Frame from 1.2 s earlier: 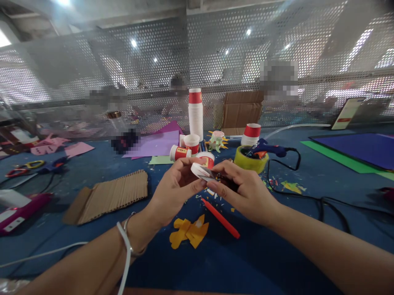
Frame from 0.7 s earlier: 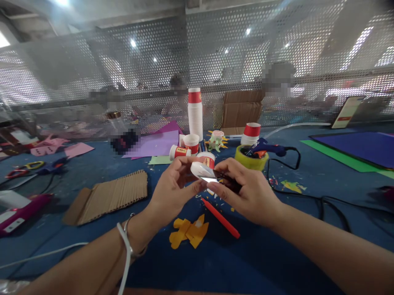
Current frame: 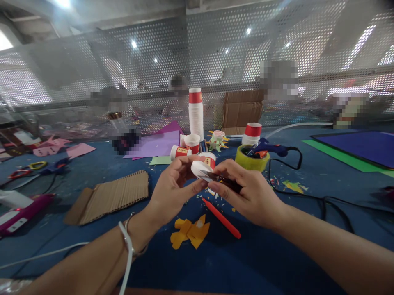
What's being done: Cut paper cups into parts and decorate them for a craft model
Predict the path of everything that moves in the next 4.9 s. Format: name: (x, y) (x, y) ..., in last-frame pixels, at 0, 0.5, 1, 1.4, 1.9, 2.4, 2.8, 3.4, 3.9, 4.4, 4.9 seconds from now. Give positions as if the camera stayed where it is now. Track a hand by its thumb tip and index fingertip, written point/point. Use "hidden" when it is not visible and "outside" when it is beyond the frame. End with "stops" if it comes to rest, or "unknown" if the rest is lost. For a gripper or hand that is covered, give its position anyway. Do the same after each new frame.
right hand: (209, 185)/(214, 180) (211, 186)/(215, 182) (211, 184)/(214, 181) (211, 182)/(215, 179) (210, 181)/(221, 180) (210, 182)/(221, 186) (210, 181)/(221, 187) (209, 182)/(221, 190) (211, 182)/(222, 192) (211, 178)/(221, 187) (210, 177)/(219, 184)

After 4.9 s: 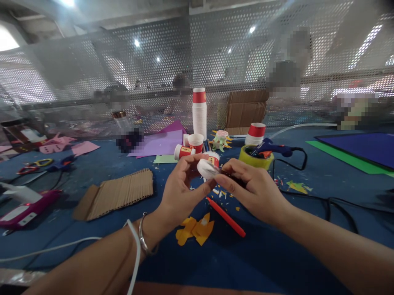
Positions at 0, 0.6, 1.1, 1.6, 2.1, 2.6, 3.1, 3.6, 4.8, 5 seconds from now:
white round paper cup bottom: (207, 169) (212, 174) (208, 178) (196, 171) (196, 172) (197, 173) (196, 173) (198, 177) (196, 175) (202, 181)
left hand: (218, 183)/(206, 159) (221, 194)/(208, 164) (216, 180)/(211, 168) (203, 174)/(201, 161) (203, 174)/(201, 165) (205, 176)/(201, 165) (204, 175)/(198, 166) (206, 180)/(202, 171) (206, 174)/(205, 169) (212, 179)/(210, 172)
right hand: (216, 175)/(225, 182) (217, 169)/(223, 176) (217, 172)/(222, 177) (217, 176)/(222, 182) (216, 178)/(225, 188) (218, 177)/(223, 187) (217, 178)/(231, 187) (218, 177)/(232, 189) (215, 177)/(230, 185) (215, 179)/(223, 184)

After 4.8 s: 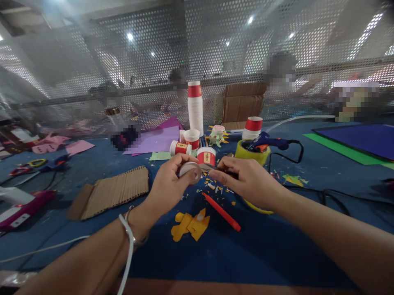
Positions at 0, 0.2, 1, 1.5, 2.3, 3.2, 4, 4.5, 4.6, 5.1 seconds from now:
white round paper cup bottom: (190, 171) (196, 177) (200, 184) (204, 182) (199, 174) (201, 178) (201, 178) (202, 179) (203, 179) (205, 180)
left hand: (200, 170)/(199, 165) (206, 174)/(205, 168) (215, 183)/(211, 175) (212, 175)/(202, 171) (207, 172)/(196, 168) (208, 177)/(195, 174) (207, 177)/(186, 171) (209, 176)/(191, 167) (208, 174)/(194, 164) (207, 171)/(200, 167)
right hand: (209, 172)/(224, 180) (209, 175)/(217, 180) (209, 179)/(214, 183) (211, 169)/(217, 174) (209, 176)/(212, 176) (210, 180)/(219, 184) (212, 179)/(222, 186) (212, 173)/(223, 183) (212, 168)/(225, 178) (207, 177)/(213, 177)

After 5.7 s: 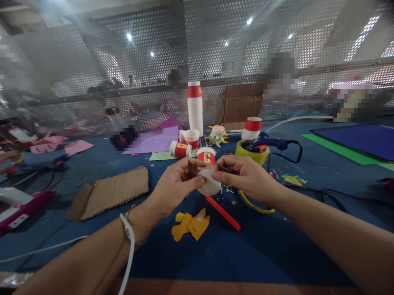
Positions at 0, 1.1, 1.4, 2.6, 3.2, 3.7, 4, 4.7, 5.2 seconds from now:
white round paper cup bottom: (209, 182) (204, 172) (205, 175) (197, 171) (197, 173) (194, 171) (194, 171) (196, 173) (196, 174)
left hand: (211, 179)/(206, 168) (215, 191)/(206, 162) (207, 171)/(207, 163) (199, 161)/(202, 161) (201, 160)/(203, 165) (195, 159)/(199, 161) (195, 159)/(199, 161) (199, 162)/(203, 163) (199, 163)/(201, 164)
right hand: (207, 175)/(216, 179) (210, 171)/(219, 175) (210, 171)/(218, 176) (211, 169)/(226, 180) (211, 171)/(224, 183) (210, 172)/(224, 184) (210, 174)/(222, 185) (212, 176)/(227, 187) (210, 176)/(225, 187)

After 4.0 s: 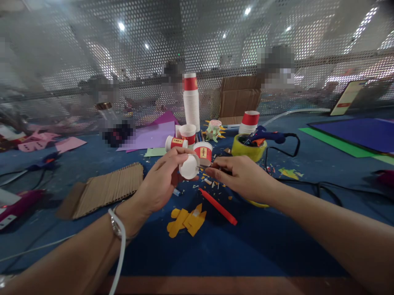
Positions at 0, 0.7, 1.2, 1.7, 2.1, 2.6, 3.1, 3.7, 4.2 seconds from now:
white round paper cup bottom: (189, 166) (190, 169) (191, 169) (191, 169) (189, 168) (187, 169) (184, 171) (187, 171) (190, 175)
left hand: (189, 154)/(194, 157) (193, 157)/(198, 158) (193, 158)/(196, 159) (194, 156)/(195, 159) (191, 155)/(195, 158) (187, 155)/(190, 157) (185, 157)/(192, 161) (192, 158)/(194, 162) (197, 160)/(196, 165)

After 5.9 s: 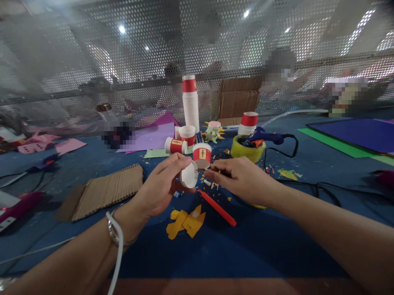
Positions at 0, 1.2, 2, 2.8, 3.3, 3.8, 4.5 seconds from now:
white round paper cup bottom: (189, 175) (187, 175) (200, 181) (195, 183) (196, 185) (198, 185) (200, 179)
yellow-handled scissors: (217, 170) (218, 170) (218, 170) (218, 176) (217, 176) (222, 173) (224, 167)
left hand: (192, 157)/(190, 168) (191, 161)/(193, 165) (209, 179)/(205, 170) (208, 187)/(203, 184) (208, 187)/(203, 186) (213, 187)/(206, 185) (209, 175)/(201, 177)
right hand: (205, 172)/(220, 184) (205, 172)/(224, 183) (208, 176)/(210, 180) (205, 187)/(209, 187) (203, 184)/(212, 188) (205, 186)/(219, 186) (206, 174)/(216, 176)

